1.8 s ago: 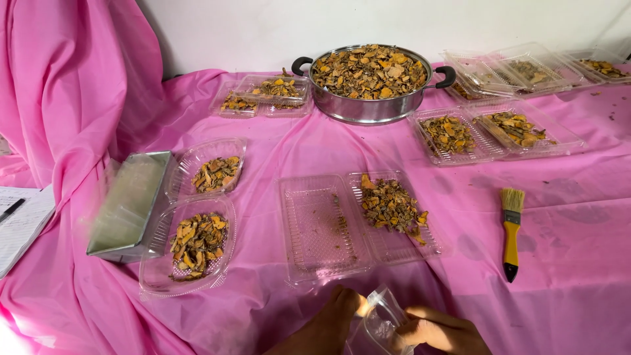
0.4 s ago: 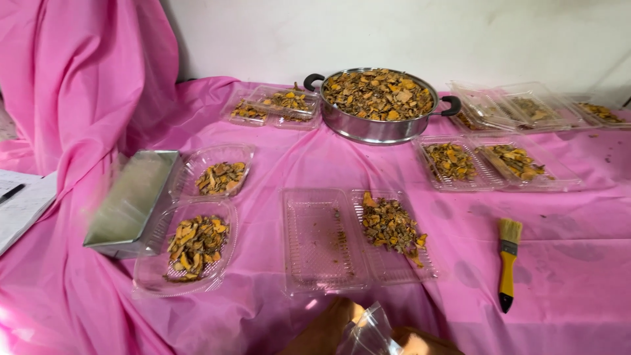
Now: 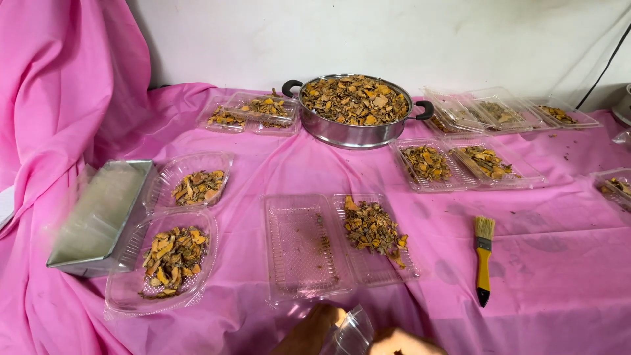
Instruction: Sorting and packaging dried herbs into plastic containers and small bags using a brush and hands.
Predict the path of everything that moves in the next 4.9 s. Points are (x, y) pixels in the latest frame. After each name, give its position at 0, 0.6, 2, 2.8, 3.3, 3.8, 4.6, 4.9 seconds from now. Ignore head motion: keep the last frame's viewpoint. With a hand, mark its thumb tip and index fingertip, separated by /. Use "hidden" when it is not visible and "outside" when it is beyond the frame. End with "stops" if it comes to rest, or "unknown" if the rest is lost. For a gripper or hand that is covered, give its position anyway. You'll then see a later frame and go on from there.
small clear plastic zip bag: hidden (305, 325) (262, 293) (269, 295) (267, 291) (268, 290) (270, 286) (270, 284)

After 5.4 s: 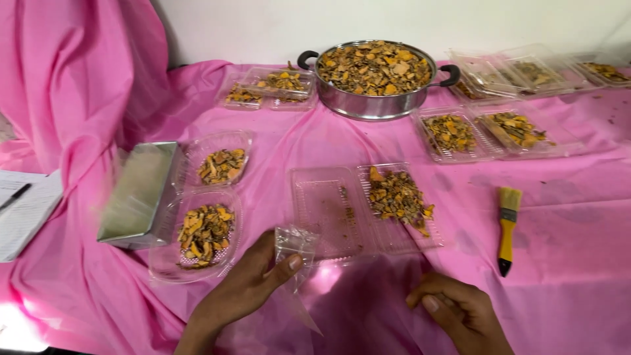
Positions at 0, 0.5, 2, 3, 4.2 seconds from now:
small clear plastic zip bag: (296, 254) (295, 256) (344, 206) (373, 194) (386, 194)
bunch of dried yellow-brown herb pieces: (398, 197) (398, 197) (398, 197) (406, 207) (398, 195)
left hand: (299, 257)/(287, 261) (298, 258)/(302, 246) (304, 233)/(330, 186) (378, 220)/(354, 204) (396, 217)/(383, 182)
right hand: (425, 297)/(410, 302) (426, 301)/(410, 305) (434, 225)/(428, 200) (409, 215)/(397, 198) (409, 196)/(385, 182)

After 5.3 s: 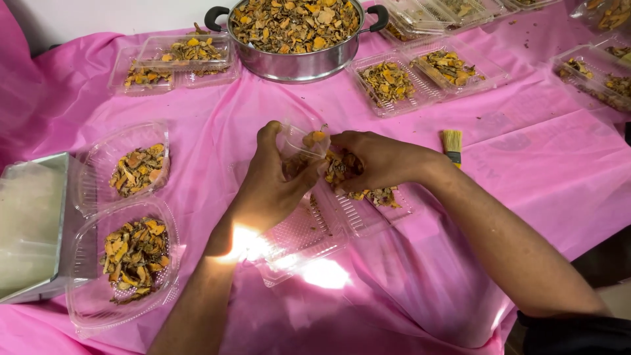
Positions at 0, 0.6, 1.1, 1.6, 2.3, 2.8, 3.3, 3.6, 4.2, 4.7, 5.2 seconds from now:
small clear plastic zip bag: (302, 153) (307, 154) (315, 157) (310, 157) (319, 163) (330, 160) (345, 157) (342, 157) (336, 156) (327, 161) (325, 161)
bunch of dried yellow-brown herb pieces: (343, 170) (343, 173) (358, 121) (323, 148) (378, 178) (370, 179) (374, 135) (359, 133) (348, 146) (377, 184) (369, 179)
left hand: (321, 164)/(293, 130) (327, 167)/(290, 128) (336, 170)/(310, 150) (340, 174)/(300, 129) (332, 184)/(305, 149) (348, 188)/(311, 137) (366, 180)/(334, 137) (364, 175)/(338, 146) (358, 175)/(326, 141) (346, 178)/(312, 141) (343, 176)/(308, 141)
right hand: (339, 188)/(323, 162) (340, 182)/(335, 180) (358, 128)/(349, 122) (319, 134)/(309, 137) (392, 204)/(360, 160) (380, 190)/(358, 170) (377, 152)/(363, 146) (376, 148)/(359, 145) (378, 142)/(333, 142) (382, 186)/(354, 145) (366, 196)/(351, 166)

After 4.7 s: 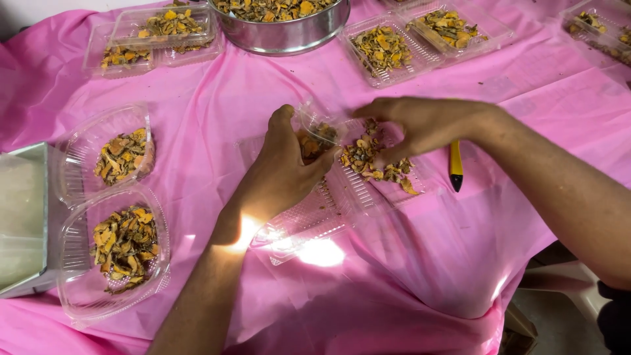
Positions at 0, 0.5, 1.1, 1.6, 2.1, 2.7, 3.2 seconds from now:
bunch of dried yellow-brown herb pieces: (373, 158) (363, 153) (357, 137) (332, 108) (390, 156) (384, 157) (379, 155)
left hand: (337, 152)/(301, 114) (335, 151)/(296, 115) (339, 156)/(301, 116) (343, 149)/(315, 123) (334, 155)/(303, 130) stops
right hand: (378, 160)/(347, 117) (361, 171)/(344, 140) (360, 152)/(347, 143) (331, 120)/(331, 125) (370, 132)/(343, 107) (402, 173)/(382, 151) (410, 158)/(386, 136)

